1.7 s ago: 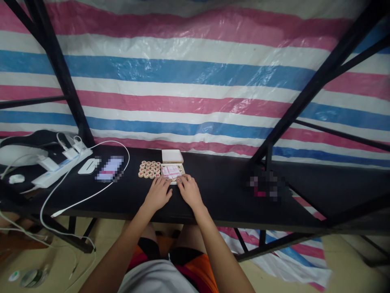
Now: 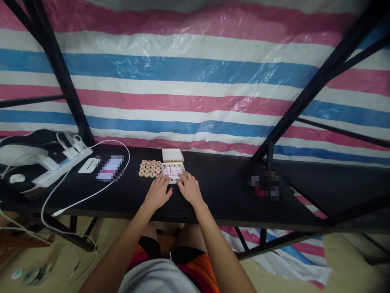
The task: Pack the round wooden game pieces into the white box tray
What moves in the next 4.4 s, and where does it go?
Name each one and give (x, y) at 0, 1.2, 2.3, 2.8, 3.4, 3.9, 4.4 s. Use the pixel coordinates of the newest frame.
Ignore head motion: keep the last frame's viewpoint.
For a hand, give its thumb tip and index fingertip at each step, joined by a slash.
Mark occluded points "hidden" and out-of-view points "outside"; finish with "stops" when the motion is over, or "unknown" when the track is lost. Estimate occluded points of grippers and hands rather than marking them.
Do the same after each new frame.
round wooden game piece: (141, 173) (140, 174) (176, 174) (183, 178) stops
round wooden game piece: (147, 174) (147, 174) (147, 174) (146, 174) (176, 177) stops
left hand: (170, 188)/(171, 179) (141, 175)/(140, 173) (174, 175)/(176, 173) (148, 178)/(149, 175) (178, 179)/(178, 178) (162, 174)/(165, 172) (153, 177)/(155, 176)

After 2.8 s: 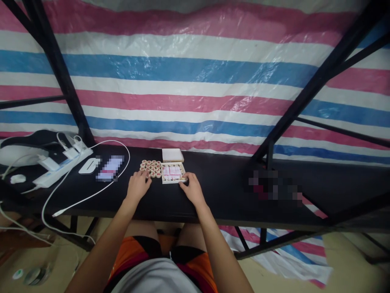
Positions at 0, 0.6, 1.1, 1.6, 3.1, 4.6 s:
round wooden game piece: (146, 174) (176, 176) stops
round wooden game piece: (153, 174) (153, 174) (153, 174) (152, 175) (173, 177) (173, 177)
left hand: (149, 178)/(149, 175) (178, 178)/(178, 178) (163, 174)/(165, 172) (154, 177)/(155, 176) (158, 178)/(160, 177) (150, 175)/(150, 171)

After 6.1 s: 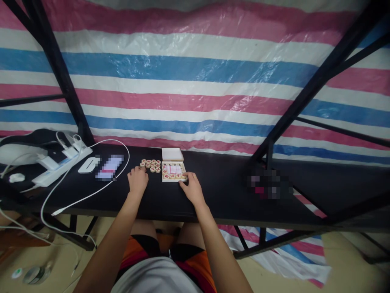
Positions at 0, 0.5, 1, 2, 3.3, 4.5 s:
left hand: (145, 173)/(146, 171) (167, 170)/(170, 170) (173, 171)/(172, 173) (145, 168)/(147, 164) (170, 175)/(172, 173) (162, 170)/(164, 169)
right hand: (182, 181)/(182, 176) (182, 181)/(182, 176) (182, 181)/(182, 176) (184, 173)/(183, 171) (172, 178)/(168, 173) (181, 172)/(178, 172)

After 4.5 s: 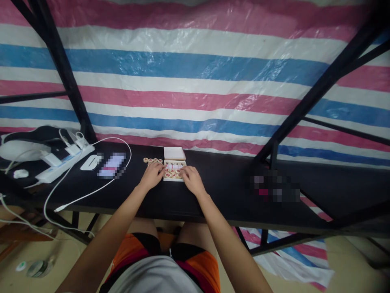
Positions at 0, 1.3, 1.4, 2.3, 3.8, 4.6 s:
left hand: (163, 169)/(165, 168) (173, 176)/(173, 176) (173, 177)/(174, 177) (154, 170)/(156, 166) (166, 169)/(168, 166) (168, 171)/(169, 167)
right hand: (183, 171)/(180, 172) (175, 178)/(171, 174) (175, 179)/(170, 175) (187, 171)/(183, 172) (182, 173)/(178, 173) (187, 170)/(183, 170)

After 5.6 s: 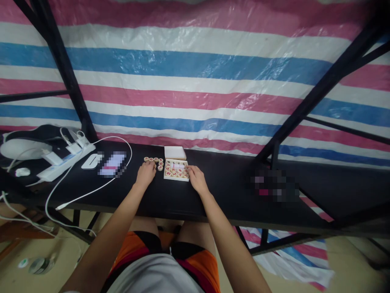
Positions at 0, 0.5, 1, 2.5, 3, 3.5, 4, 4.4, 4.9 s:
left hand: (154, 168)/(155, 168) (172, 173)/(174, 173) (164, 167)/(168, 165) (161, 172)/(161, 170) (160, 171)/(161, 170) (160, 168)/(160, 167) (170, 166)/(170, 165) (174, 165)/(172, 169) (147, 161)/(150, 157)
right hand: (190, 168)/(184, 168) (177, 176)/(172, 172) (185, 169)/(183, 166) (189, 168)/(185, 166) (185, 169)/(182, 166) (184, 170)/(181, 167) (189, 167)/(185, 166) stops

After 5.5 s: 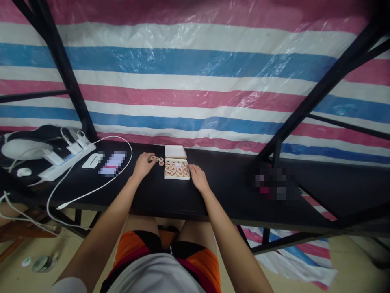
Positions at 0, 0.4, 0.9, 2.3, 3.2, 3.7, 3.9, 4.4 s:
round wooden game piece: (152, 158) (178, 163) hidden hidden hidden hidden hidden hidden
left hand: (156, 160)/(156, 157) (178, 164)/(179, 164) (160, 158)/(163, 156) (169, 160)/(171, 160) (171, 162)/(172, 163) (158, 162)/(160, 159) (155, 161)/(158, 158) (160, 159)/(160, 158)

